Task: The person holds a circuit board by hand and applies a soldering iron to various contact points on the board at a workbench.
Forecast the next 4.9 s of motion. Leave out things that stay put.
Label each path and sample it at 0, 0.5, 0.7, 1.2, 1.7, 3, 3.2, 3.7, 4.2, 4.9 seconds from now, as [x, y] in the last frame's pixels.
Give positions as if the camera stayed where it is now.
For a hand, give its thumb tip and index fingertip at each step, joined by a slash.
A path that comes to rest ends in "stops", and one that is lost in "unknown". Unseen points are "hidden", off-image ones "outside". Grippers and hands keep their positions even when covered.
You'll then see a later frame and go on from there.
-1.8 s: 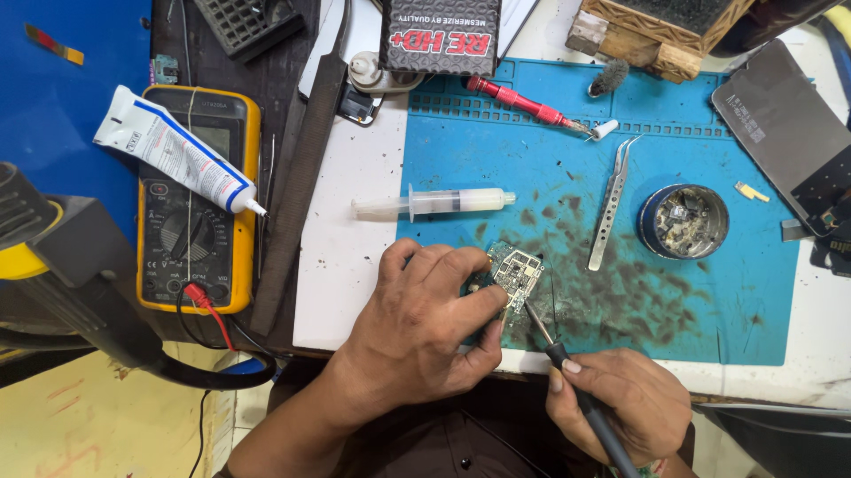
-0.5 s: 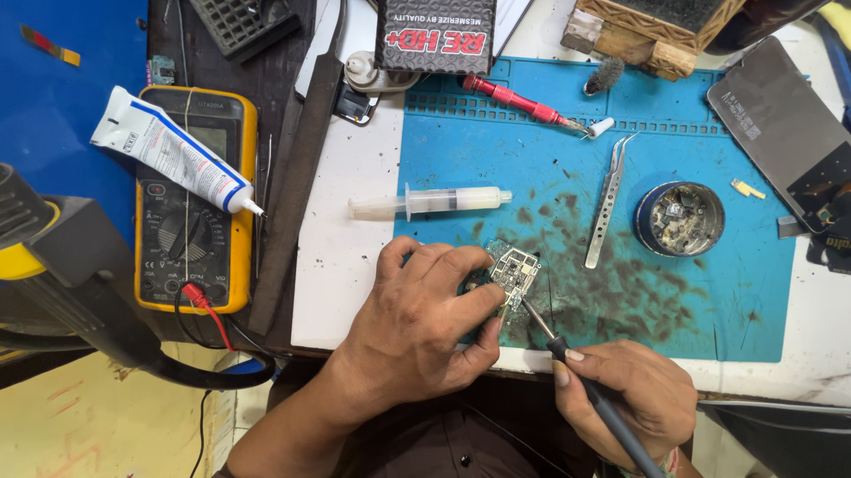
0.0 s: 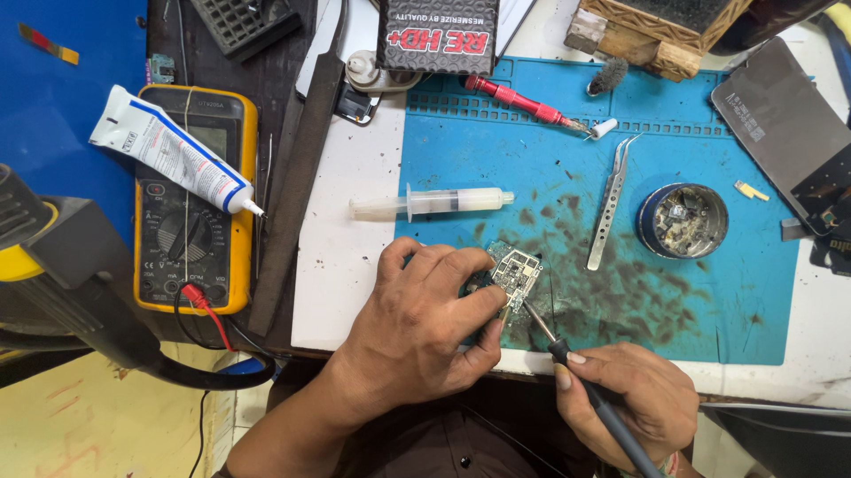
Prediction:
small circuit board: [511, 276] [509, 275] [510, 275] [510, 275] [510, 275] [510, 276] [509, 276] [498, 294] stops
left hand: [497, 324]/[493, 296] [497, 323]/[493, 298] [497, 323]/[494, 299] [497, 324]/[493, 297] [497, 323]/[492, 297] [496, 325]/[492, 299] [492, 330]/[496, 289] [507, 336]/[494, 257] [505, 344]/[499, 281] [507, 344]/[500, 293]

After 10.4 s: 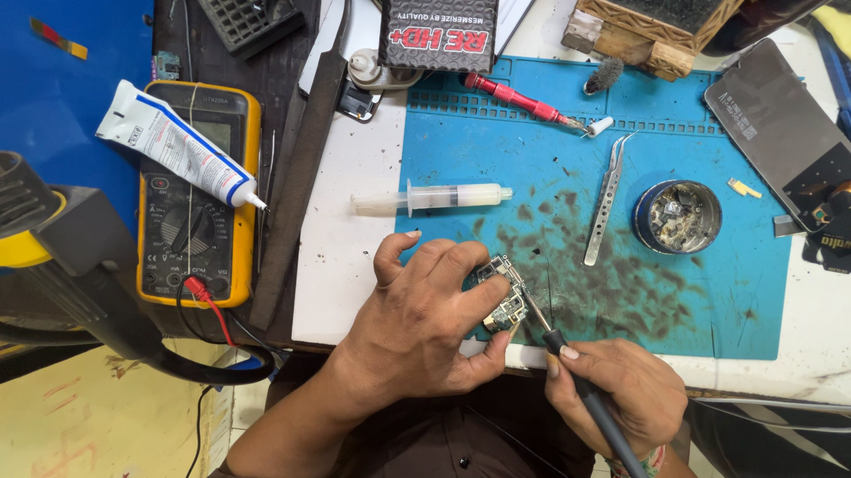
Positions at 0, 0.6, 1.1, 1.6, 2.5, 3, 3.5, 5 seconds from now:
small circuit board: [500, 295] [499, 295] [499, 295] [499, 295] [501, 297] [503, 312] [498, 312] [500, 281]
soldering iron: [578, 380] [576, 378] [576, 376] [577, 376] [602, 375] [597, 387] [619, 400] [622, 399]
left hand: [506, 338]/[500, 290] [505, 337]/[499, 289] [506, 338]/[498, 291] [505, 338]/[497, 294] [504, 336]/[498, 275] [504, 350]/[499, 280] [501, 359]/[481, 290] [496, 328]/[479, 279]
right hand: [551, 357]/[569, 347] [549, 357]/[567, 347] [549, 354]/[565, 344] [550, 354]/[566, 344] [579, 348]/[601, 338] [574, 365]/[589, 358] [596, 367]/[608, 361] [605, 368]/[620, 368]

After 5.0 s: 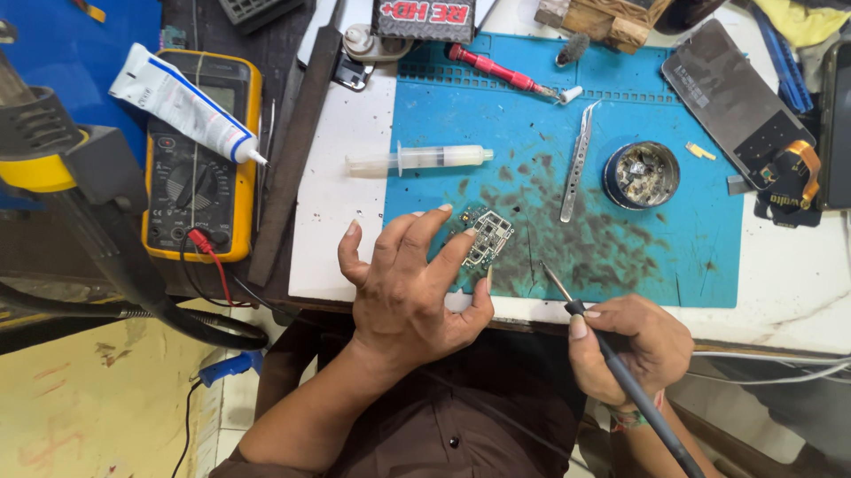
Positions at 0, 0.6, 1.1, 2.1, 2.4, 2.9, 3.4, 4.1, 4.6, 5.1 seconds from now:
soldering iron: [600, 344] [593, 341] [565, 329] [558, 328] stops
left hand: [481, 283]/[465, 236] [477, 284]/[474, 233] [481, 281]/[471, 270] [482, 281]/[470, 274] [483, 282]/[471, 275] [482, 282]/[472, 275] [482, 282]/[472, 275] [481, 281]/[471, 274] stops
right hand: [583, 317]/[596, 316] [576, 313]/[592, 316] [546, 301]/[561, 300] [537, 301]/[553, 300] stops

